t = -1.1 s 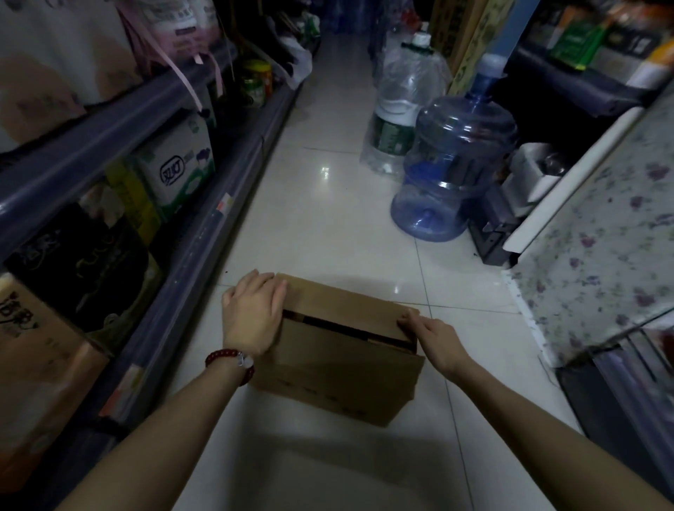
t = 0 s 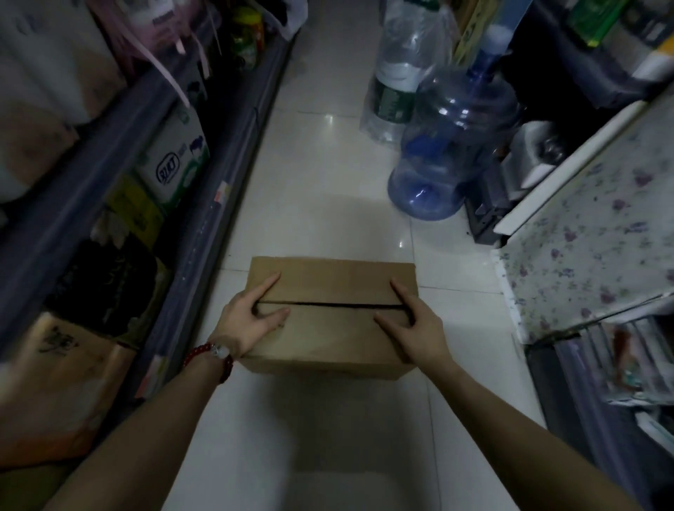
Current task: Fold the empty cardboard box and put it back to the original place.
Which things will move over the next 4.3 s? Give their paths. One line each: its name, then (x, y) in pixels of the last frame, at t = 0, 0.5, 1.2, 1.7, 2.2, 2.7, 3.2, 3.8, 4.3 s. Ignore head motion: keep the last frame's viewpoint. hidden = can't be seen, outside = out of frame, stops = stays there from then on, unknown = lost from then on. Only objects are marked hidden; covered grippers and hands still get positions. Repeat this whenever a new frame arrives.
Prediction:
brown cardboard box: (331, 316) hidden hidden hidden outside outside outside (315, 67) (321, 112)

